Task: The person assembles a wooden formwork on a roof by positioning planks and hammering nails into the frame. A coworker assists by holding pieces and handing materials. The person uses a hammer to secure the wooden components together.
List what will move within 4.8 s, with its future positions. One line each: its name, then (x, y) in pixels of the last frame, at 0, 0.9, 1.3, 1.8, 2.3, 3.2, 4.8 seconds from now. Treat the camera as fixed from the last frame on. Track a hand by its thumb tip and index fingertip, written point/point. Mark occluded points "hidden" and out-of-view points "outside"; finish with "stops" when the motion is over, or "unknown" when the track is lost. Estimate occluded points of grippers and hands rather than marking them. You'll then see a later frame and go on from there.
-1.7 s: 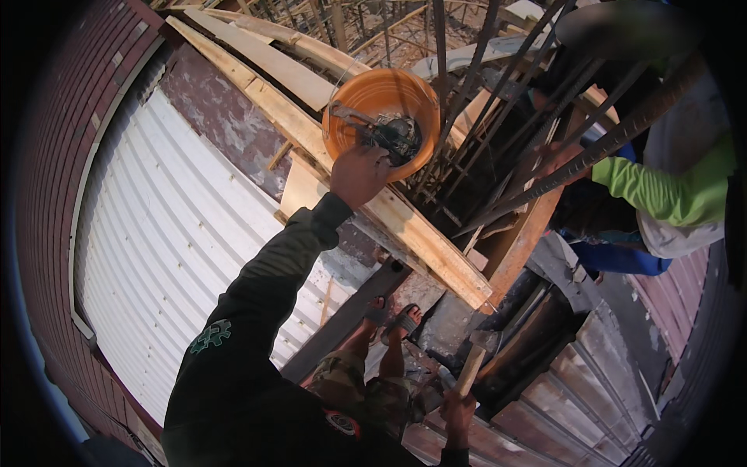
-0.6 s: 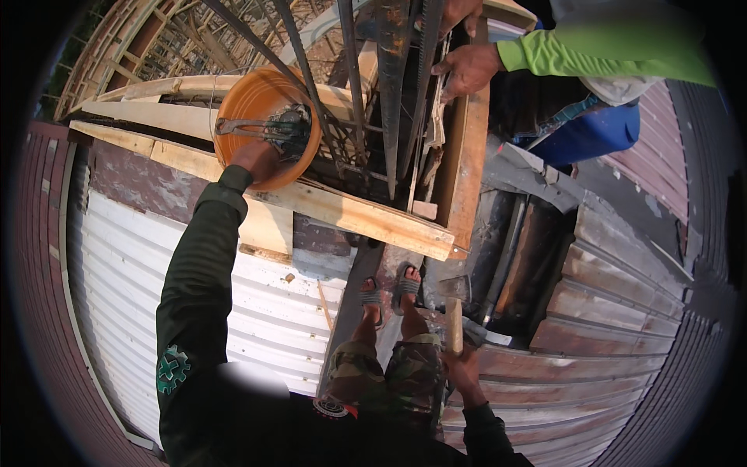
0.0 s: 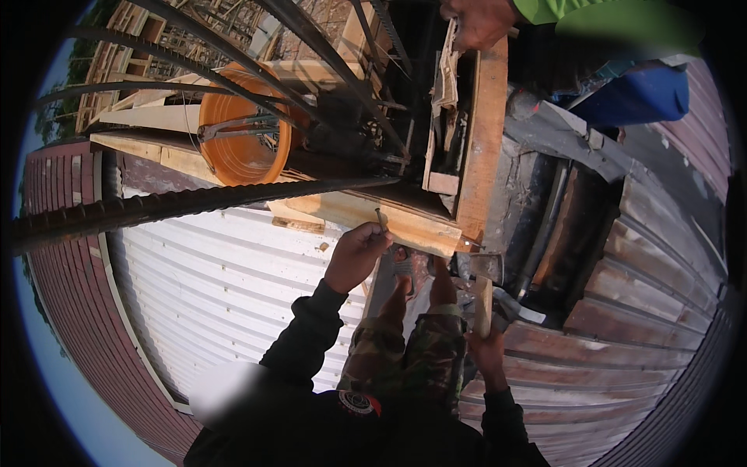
hatchet with wooden handle: (482, 292) (518, 291) (513, 279) (518, 272) (517, 267) (504, 293) (485, 314)
bunch of steel nails: (381, 222) (432, 180) (439, 174) (432, 166) (436, 172) (404, 288) hidden
left hand: (386, 237)/(385, 237) (433, 184)/(434, 175) (436, 179)/(437, 174) (433, 172)/(432, 166) (437, 177)/(437, 175) (405, 289)/(410, 269) (436, 233)/(438, 229)
right hand: (467, 335)/(474, 330) (491, 329)/(494, 328) (486, 320)/(489, 320) (490, 314)/(493, 312) (488, 312)/(492, 308) (477, 331)/(481, 329) (464, 355)/(469, 354)

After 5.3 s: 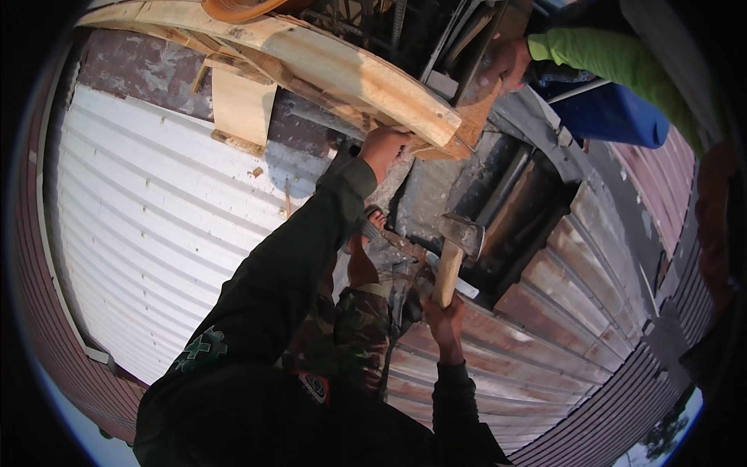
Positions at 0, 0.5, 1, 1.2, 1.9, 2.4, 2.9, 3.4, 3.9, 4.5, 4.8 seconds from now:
hatchet with wooden handle: (453, 257) (458, 254) (402, 205) (387, 191) (382, 186) (383, 186) (383, 186) (383, 186) (383, 186) (385, 187) (392, 176)
bunch of steel nails: hidden (388, 174) (358, 163) (350, 159) (358, 140) (356, 122) hidden hidden hidden hidden hidden
timber-framed plywood formwork panel: (338, 72) (338, 72) (338, 72) (338, 72) (338, 72) (344, 85) (337, 85) (326, 76) (326, 82) (334, 58) (338, 58)
left hand: (411, 134)/(413, 134) (390, 185)/(391, 182) (354, 170)/(359, 172) (354, 151)/(358, 152) (363, 128)/(364, 131) (353, 101)/(358, 106) (359, 105)/(364, 103) (350, 100)/(354, 101) stops
right hand: (425, 299)/(430, 295) (432, 299)/(435, 296) (412, 231)/(419, 227) (401, 209)/(407, 203) (398, 198)/(401, 192) (387, 141)/(405, 133) (392, 130)/(399, 125) (389, 129)/(397, 120) (387, 126)/(394, 119) (387, 194)/(398, 187) (391, 191)/(400, 191)

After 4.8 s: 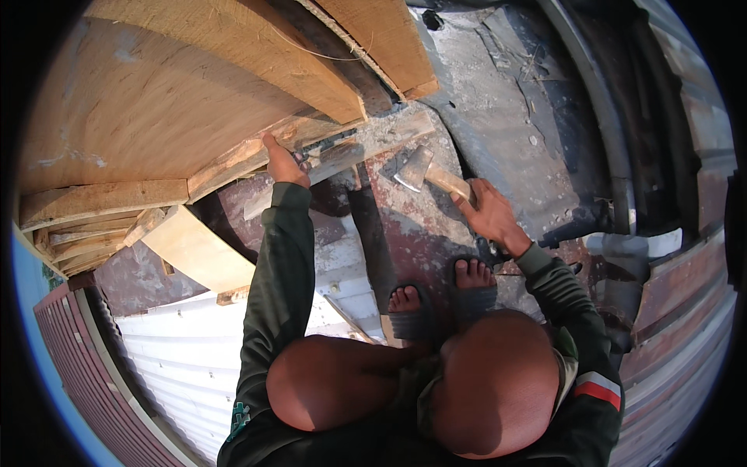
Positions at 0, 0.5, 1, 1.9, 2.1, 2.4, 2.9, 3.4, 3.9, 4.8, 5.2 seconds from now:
hatchet with wooden handle: (434, 175) (477, 140) (401, 132) (403, 130) (411, 126) (407, 134) (428, 199) (400, 198) (400, 198) (434, 192) (441, 191)
bunch of steel nails: hidden (298, 164) (301, 164) (303, 162) (305, 163) (302, 161) hidden hidden hidden (372, 153) (364, 147)
timber-framed plywood formwork panel: (158, 105) (142, 111) (135, 118) (134, 121) (131, 112) (137, 105) (171, 108) (142, 101) (138, 106) (184, 137) (184, 137)
left hand: (261, 132)/(287, 140) (261, 131)/(283, 138) (260, 132)/(283, 140) (260, 131)/(283, 140) (262, 130)/(287, 138) (265, 131)/(290, 135) (273, 131)/(298, 143) (270, 133)/(297, 141) (273, 130)/(301, 138) (370, 154)/(375, 145) (361, 149)/(368, 141)
right hand: (457, 200)/(472, 187) (463, 165)/(458, 163) (386, 157)/(385, 160) (387, 156)/(388, 160) (388, 155)/(388, 157) (401, 161)/(402, 163) (462, 225)/(475, 206) (336, 132)/(365, 99) (345, 125)/(363, 96) (473, 218)/(482, 203) (473, 220)/(480, 206)

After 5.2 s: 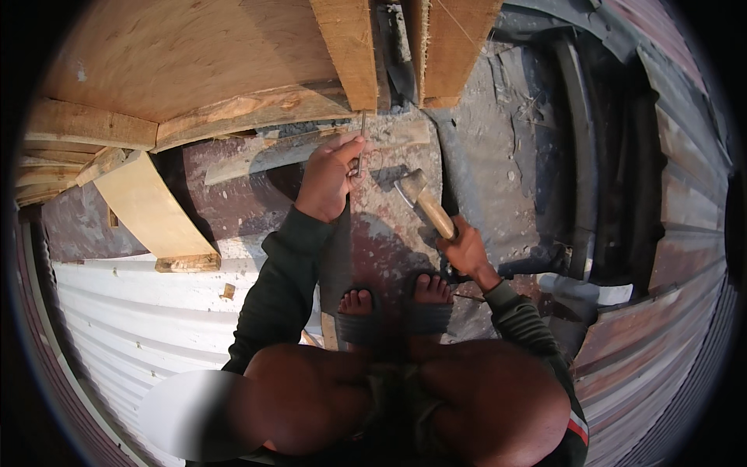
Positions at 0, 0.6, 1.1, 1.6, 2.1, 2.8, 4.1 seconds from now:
hatchet with wooden handle: (427, 204) (423, 208) (408, 233) (384, 216) (393, 225) (409, 229) (425, 234)
bunch of steel nails: (361, 140) (360, 144) (370, 134) (366, 136) (365, 136) (338, 201) (302, 152)
left hand: (358, 142)/(365, 135) (357, 136)/(365, 133) (370, 130)/(378, 133) (367, 133)/(375, 133) (362, 135)/(369, 133) (333, 189)/(341, 192) (260, 124)/(293, 123)
right hand: (441, 238)/(450, 226) (446, 239)/(451, 225) (461, 216)/(463, 199) (458, 203)/(457, 186) (461, 212)/(457, 196) (451, 229)/(452, 217) (413, 244)/(415, 229)

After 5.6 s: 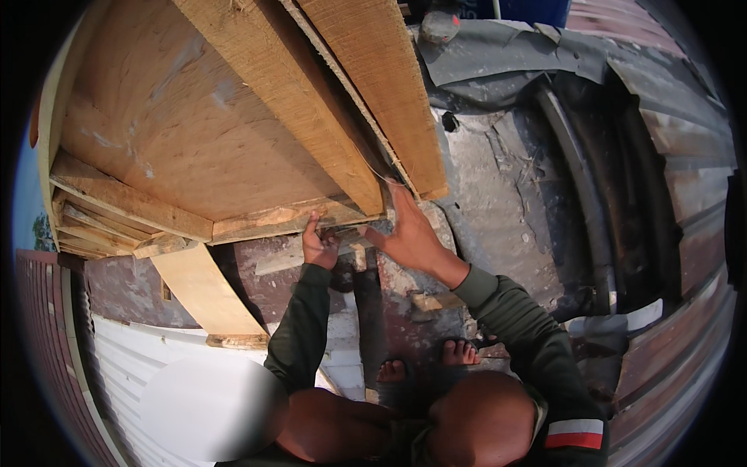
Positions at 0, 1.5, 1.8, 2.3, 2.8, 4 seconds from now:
bunch of steel nails: (327, 239) (326, 237) (327, 241) (334, 236) (328, 241) (342, 220)
timber-framed plywood formwork panel: (204, 128) (189, 124) (190, 120) (190, 124) (224, 153) (224, 153)
left hand: (313, 210)/(319, 215) (314, 214)/(319, 215) (315, 212)/(324, 214) (327, 211)/(333, 211) (325, 243)/(337, 234) (346, 199)/(349, 199)
right hand: (367, 229)/(388, 179) (343, 202)/(353, 187) (343, 205)/(348, 190) (367, 194)/(366, 169) (441, 272)/(445, 254) (460, 310)/(463, 294)

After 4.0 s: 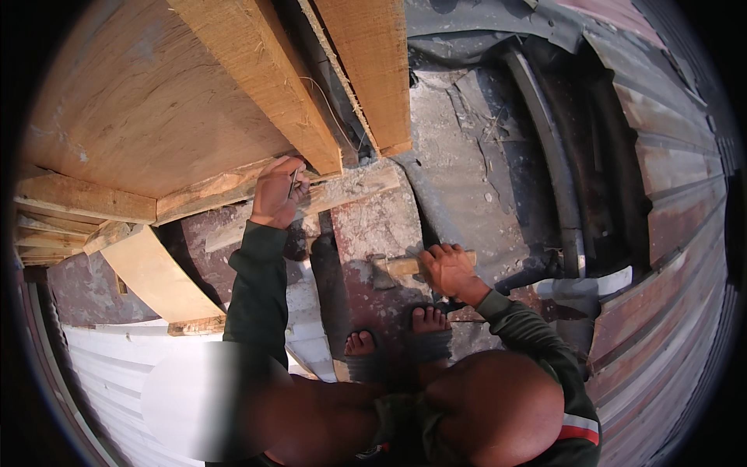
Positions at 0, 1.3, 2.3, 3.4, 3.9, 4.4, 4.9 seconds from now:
timber-framed plywood formwork panel: (152, 105) (152, 105) (124, 79) (142, 76) (169, 94) (178, 63) (178, 63)
right hand: (425, 275)/(427, 258) (427, 251)/(429, 220) (383, 217)/(392, 193) (328, 118)/(320, 114) (342, 103)/(323, 96) (354, 99)/(338, 92) (346, 109)/(334, 103)

